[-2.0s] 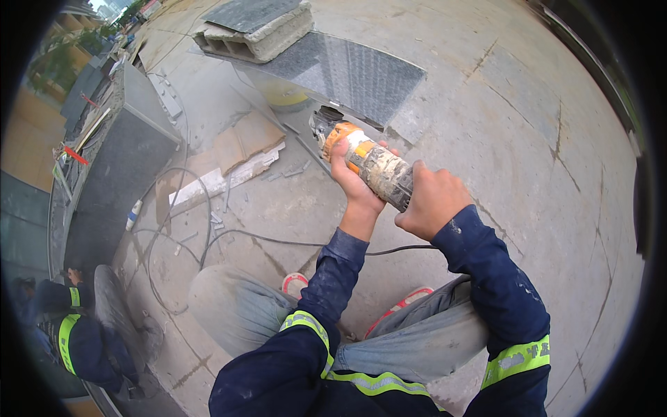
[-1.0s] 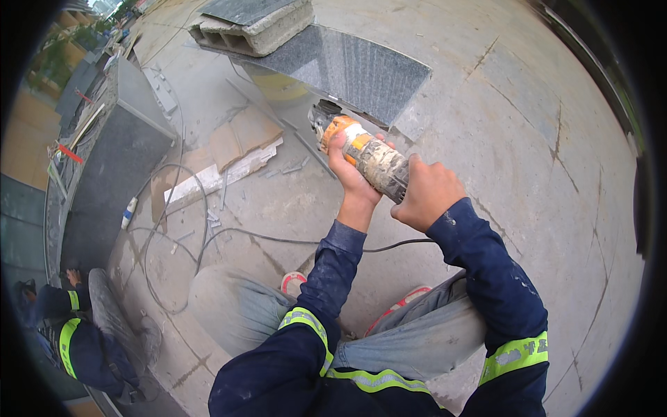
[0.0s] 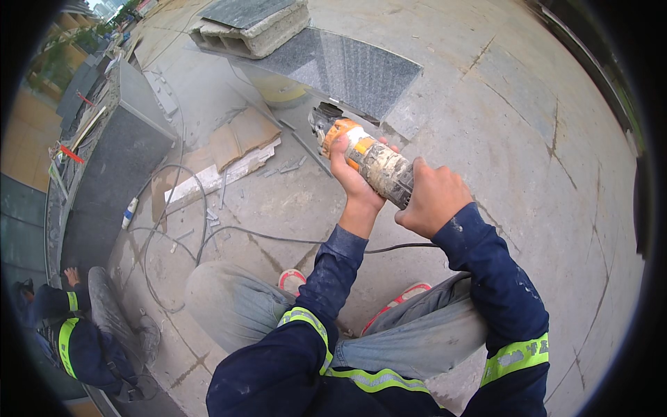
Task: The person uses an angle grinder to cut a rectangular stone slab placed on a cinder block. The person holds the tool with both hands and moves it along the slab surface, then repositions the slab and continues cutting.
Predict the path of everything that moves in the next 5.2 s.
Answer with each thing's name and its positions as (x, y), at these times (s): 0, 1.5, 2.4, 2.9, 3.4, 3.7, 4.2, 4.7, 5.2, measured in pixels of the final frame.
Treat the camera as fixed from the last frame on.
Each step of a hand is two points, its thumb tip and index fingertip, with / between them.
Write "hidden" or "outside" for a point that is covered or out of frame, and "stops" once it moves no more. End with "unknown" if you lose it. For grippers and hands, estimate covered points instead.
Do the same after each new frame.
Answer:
right hand: (414, 207)/(423, 183) (401, 206)/(415, 180) (407, 203)/(414, 180) (400, 200)/(413, 177) (403, 201)/(415, 177) (405, 203)/(417, 177) (405, 202)/(419, 177) (405, 200)/(416, 176) (400, 200)/(413, 172)

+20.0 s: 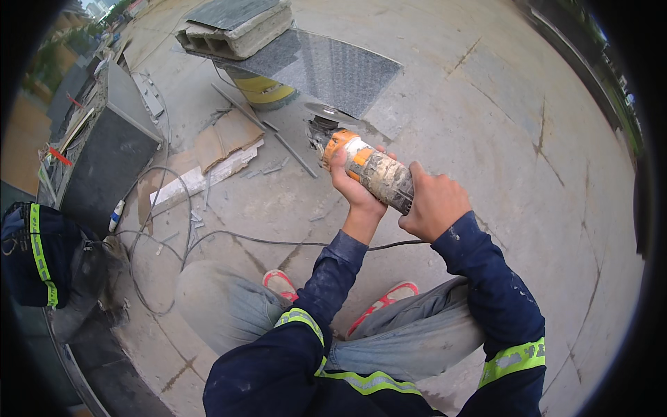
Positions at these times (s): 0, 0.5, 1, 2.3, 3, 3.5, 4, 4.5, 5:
orange and grey angle grinder: (367, 166) (371, 165) (375, 166) (253, 174) (214, 195) (197, 205) (185, 221) stops
left hand: (337, 151)/(360, 141) (340, 150)/(363, 142) (344, 150)/(368, 143) (227, 169)/(239, 160) (194, 195)/(204, 185) (177, 207)/(186, 197) (166, 227)/(174, 215) stops
right hand: (416, 212)/(419, 184) (414, 213)/(420, 182) (418, 213)/(423, 182) (357, 93)/(359, 85) (270, 53)/(262, 43) (290, 56)/(260, 48) (236, 42)/(218, 35) (283, 59)/(259, 45) (242, 40)/(216, 37)

